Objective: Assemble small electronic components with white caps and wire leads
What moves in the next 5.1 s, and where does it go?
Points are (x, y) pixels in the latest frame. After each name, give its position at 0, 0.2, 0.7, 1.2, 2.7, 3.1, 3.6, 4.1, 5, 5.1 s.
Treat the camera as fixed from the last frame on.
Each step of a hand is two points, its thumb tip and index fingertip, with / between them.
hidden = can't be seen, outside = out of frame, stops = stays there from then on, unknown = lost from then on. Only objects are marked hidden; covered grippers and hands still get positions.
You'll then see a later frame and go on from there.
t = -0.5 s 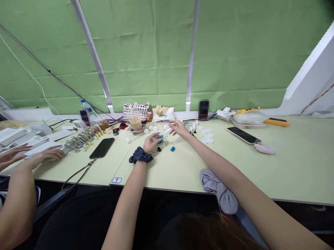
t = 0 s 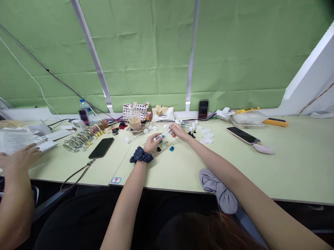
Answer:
clear tube with white cap: (165, 133) (165, 133) (165, 132) (165, 133) (168, 129) (187, 122) (186, 123) (186, 123) hidden hidden
blue component with wire leads: (162, 137) (162, 136) (162, 136) (163, 137) (163, 135) (181, 124) (182, 125) (182, 125) hidden hidden
left hand: (163, 138)/(163, 135) (162, 136)/(163, 135) (161, 136)/(162, 136) (165, 138)/(165, 137) (163, 136)/(161, 132) (137, 137)/(133, 134) (137, 141)/(135, 135) (137, 142)/(136, 137) (152, 139)/(152, 136) (156, 141)/(157, 138)
right hand: (169, 126)/(171, 128) (169, 125)/(171, 127) (169, 125)/(170, 127) (172, 124)/(172, 127) (167, 127)/(170, 130) (187, 117)/(190, 118) unknown

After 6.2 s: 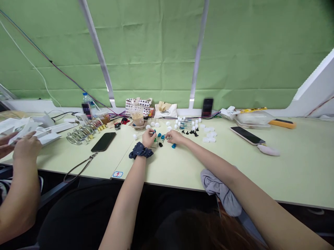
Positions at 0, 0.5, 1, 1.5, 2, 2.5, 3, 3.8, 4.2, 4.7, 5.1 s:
blue plastic component: (154, 132) (156, 132) (158, 133) (162, 134) (161, 134) stops
thin metal wire lead: (166, 138) (168, 136) (168, 133) (165, 127) (163, 127) (160, 127) stops
left hand: (155, 134)/(155, 133) (158, 135)/(158, 131) (161, 135)/(159, 132) (164, 138)/(163, 133) (164, 138)/(164, 132) (162, 135)/(161, 130) stops
right hand: (168, 142)/(166, 139) (170, 138)/(170, 139) (171, 135)/(169, 134) (169, 126)/(167, 126) (168, 126)/(165, 127) (176, 140)/(176, 140) (175, 135)/(174, 136) (175, 138)/(172, 138) (175, 138)/(172, 138) (175, 138)/(172, 138) (174, 136)/(172, 137)

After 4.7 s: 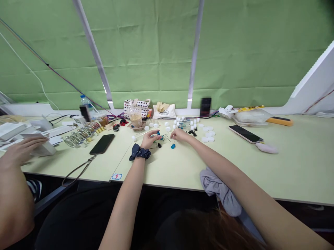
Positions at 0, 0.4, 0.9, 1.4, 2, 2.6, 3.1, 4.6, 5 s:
thin metal wire lead: (170, 138) (169, 136) (162, 132) stops
right hand: (174, 138)/(171, 139) (172, 136)/(171, 137) (165, 131)/(162, 132) (162, 133)/(159, 134) (162, 133)/(160, 134) (160, 134)/(161, 133) (161, 131)/(160, 133) stops

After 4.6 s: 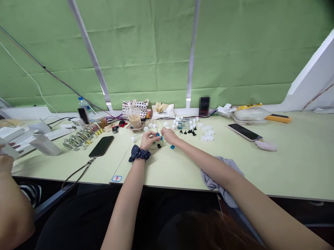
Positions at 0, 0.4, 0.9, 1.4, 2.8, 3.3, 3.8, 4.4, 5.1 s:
blue plastic component: (158, 135) (158, 134) (158, 135) (158, 135) (157, 133) (157, 133) (155, 133) (150, 130) (154, 132)
left hand: (160, 138)/(156, 136) (160, 138)/(156, 136) (161, 139)/(156, 137) (161, 138)/(157, 136) (159, 136)/(157, 134) (159, 136)/(157, 134) (158, 134)/(155, 133) (152, 132)/(151, 131) (155, 134)/(154, 131)
right hand: (162, 132)/(162, 135) (161, 132)/(161, 134) (160, 131)/(162, 136) (161, 133)/(161, 134) (163, 133)/(161, 132) (162, 132)/(163, 134) (162, 132)/(163, 134) (173, 131)/(174, 132) (179, 128)/(177, 127)

